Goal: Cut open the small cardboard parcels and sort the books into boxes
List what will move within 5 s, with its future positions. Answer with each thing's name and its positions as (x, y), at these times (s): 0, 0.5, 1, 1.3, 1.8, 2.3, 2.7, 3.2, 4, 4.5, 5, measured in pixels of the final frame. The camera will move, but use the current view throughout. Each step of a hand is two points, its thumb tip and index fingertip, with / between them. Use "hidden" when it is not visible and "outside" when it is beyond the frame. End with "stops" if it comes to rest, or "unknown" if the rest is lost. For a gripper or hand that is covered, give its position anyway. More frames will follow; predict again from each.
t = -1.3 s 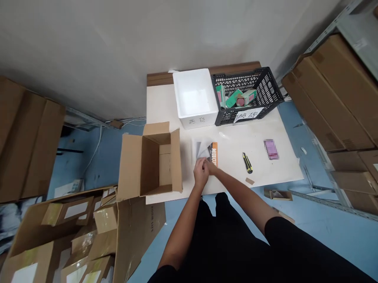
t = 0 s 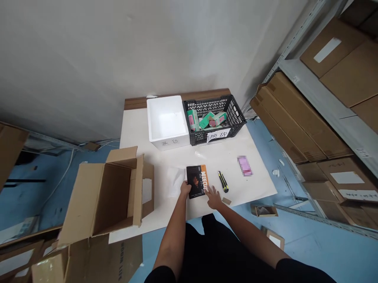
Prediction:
black and orange book: (197, 181) (199, 167) (196, 153) (192, 141) (191, 146) (185, 141) (178, 137) (172, 130) (173, 125) stops
white foam wrapping sheet: (176, 182) (176, 182) (176, 182) (176, 182) (176, 182) (176, 182) (176, 182) (176, 182) (176, 182) (189, 191) (164, 185)
left hand: (194, 185)/(192, 181) (194, 181)/(190, 167) (187, 176)/(178, 154) (205, 167)/(198, 146) (183, 174)/(179, 148) (172, 160)/(163, 146) (186, 159)/(177, 140) (147, 143)/(145, 129) (165, 146)/(159, 136) (190, 210)/(189, 197) (147, 207)/(150, 194)
right hand: (209, 202)/(204, 189) (213, 174)/(211, 163) (226, 172)/(217, 152) (210, 173)/(203, 150) (212, 158)/(209, 140) (208, 157)/(204, 140) (189, 164)/(178, 149) (184, 138)/(185, 125) (189, 152)/(186, 144) (199, 202)/(196, 194) (168, 189)/(172, 186)

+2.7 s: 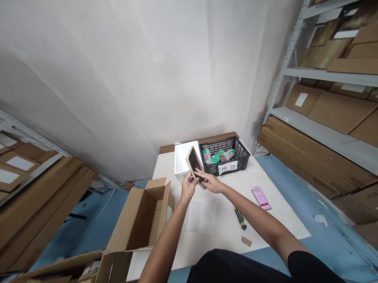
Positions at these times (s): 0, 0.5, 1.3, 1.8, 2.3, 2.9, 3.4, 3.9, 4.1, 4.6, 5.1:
open cardboard box: (145, 218) (145, 218) (145, 218) (145, 218) (145, 218) (164, 213) (206, 195) (326, 247) (377, 282) outside outside
white foam wrapping sheet: (200, 215) (200, 215) (200, 215) (207, 225) (184, 205) (153, 214) (200, 203) (200, 203) (200, 203) hidden hidden
left hand: (200, 176)/(195, 165) (176, 168)/(176, 160) (186, 174)/(183, 167) (207, 246)/(207, 232) (171, 221)/(174, 211) (147, 256)/(148, 251) (189, 246)/(191, 246) outside outside outside (230, 256)/(234, 242)
right hand: (202, 181)/(195, 170) (200, 165)/(200, 157) (205, 181)/(203, 175) (218, 239)/(214, 230) (187, 207)/(190, 207) (156, 232)/(155, 221) (213, 250)/(212, 248) outside outside outside (259, 252)/(255, 235)

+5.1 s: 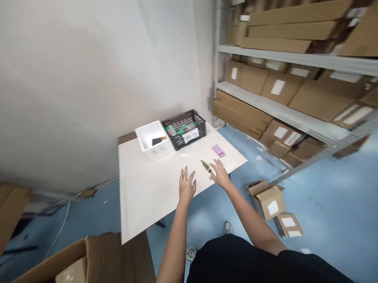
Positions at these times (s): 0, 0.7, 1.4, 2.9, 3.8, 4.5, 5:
small taped cardboard parcel: hidden outside outside (162, 182) (173, 165) (171, 166) (169, 169)
yellow and black utility knife: (206, 167) (206, 167) (206, 167) (206, 167) (204, 167) (177, 160) (171, 166)
left hand: (194, 182)/(195, 172) outside outside (158, 199)/(152, 190) (179, 178)/(168, 170) (178, 181)/(171, 168) (175, 180)/(171, 168)
right hand: (212, 173)/(209, 165) outside outside (174, 190)/(166, 181) (206, 167)/(207, 164) (179, 163)/(177, 158) (173, 170)/(171, 163)

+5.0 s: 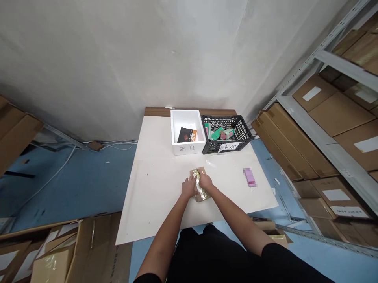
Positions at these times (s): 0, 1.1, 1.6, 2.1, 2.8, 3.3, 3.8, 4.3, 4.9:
small taped cardboard parcel: (200, 184) (202, 184) (205, 184) (204, 184) (208, 183) (208, 185) (207, 183) (207, 183) (211, 183)
yellow and black utility knife: (199, 175) (210, 200) (206, 174) (205, 180) (228, 198) (228, 173) (231, 183) (230, 182) (225, 182)
left hand: (199, 195)/(197, 176) (201, 194)/(197, 175) (207, 193)/(201, 177) (207, 192)/(201, 178) (208, 191)/(203, 178) (210, 193)/(204, 184) (212, 190)/(210, 180) (212, 189)/(210, 180) (204, 183)/(200, 176)
right hand: (200, 181)/(199, 170) (214, 213)/(209, 200) (205, 178)/(203, 170) (204, 189)/(202, 177) (226, 202)/(226, 192) (223, 174)/(223, 173) (225, 180)/(226, 184) (222, 181)/(225, 186) (216, 185)/(220, 185)

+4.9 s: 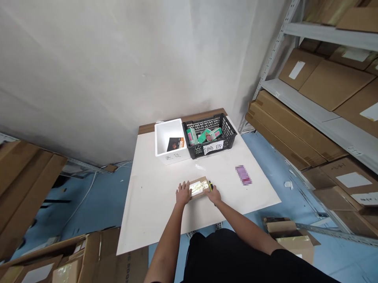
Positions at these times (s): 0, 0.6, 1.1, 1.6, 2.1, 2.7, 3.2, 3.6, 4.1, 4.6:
small taped cardboard parcel: (199, 188) (199, 187) (197, 186) (198, 186) (198, 187) (199, 187) (203, 186) (200, 191) (180, 196) (157, 203)
yellow and black utility knife: (211, 186) (214, 189) (237, 175) (236, 176) (219, 185) (219, 186) (216, 186) (208, 179) (193, 197) (166, 210)
left hand: (190, 189)/(188, 182) (194, 200)/(201, 185) (204, 190)/(198, 181) (201, 192)/(197, 183) (204, 192)/(199, 184) (205, 192)/(200, 183) (197, 189)/(194, 182) (193, 206)/(194, 194) (174, 216)/(180, 199) (152, 209)/(154, 197)
right hand: (205, 190)/(210, 189) (207, 191)/(213, 189) (236, 178)/(236, 178) (236, 178)/(236, 177) (217, 185)/(217, 186) (215, 186)/(217, 187) (212, 187)/(216, 187) (205, 178)/(206, 179) (190, 189)/(192, 193) (160, 202)/(164, 203)

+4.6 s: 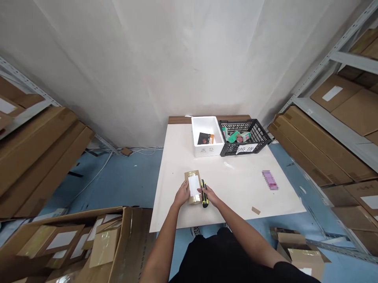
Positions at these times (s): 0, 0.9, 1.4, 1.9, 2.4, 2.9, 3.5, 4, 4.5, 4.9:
small taped cardboard parcel: (194, 187) (203, 187) (202, 187) (202, 186) (205, 187) (206, 189) (208, 184) stops
yellow and black utility knife: (204, 194) (201, 176) (202, 179) (209, 194) (225, 197) (224, 188) (225, 178) (231, 194) (230, 191) (230, 196)
left hand: (187, 192)/(188, 181) (199, 195)/(197, 181) (199, 194)/(197, 180) (199, 193)/(197, 179) (202, 194)/(200, 182) (206, 199)/(203, 187) (212, 194)/(208, 184) (211, 191)/(211, 180) stops
right hand: (201, 186)/(201, 188) (201, 181)/(198, 173) (204, 187)/(200, 177) (212, 202)/(207, 194) (223, 202)/(223, 192) (214, 191)/(224, 183) (217, 182)/(225, 175) (229, 188)/(229, 192) (225, 183)/(227, 190) (226, 190)/(230, 197)

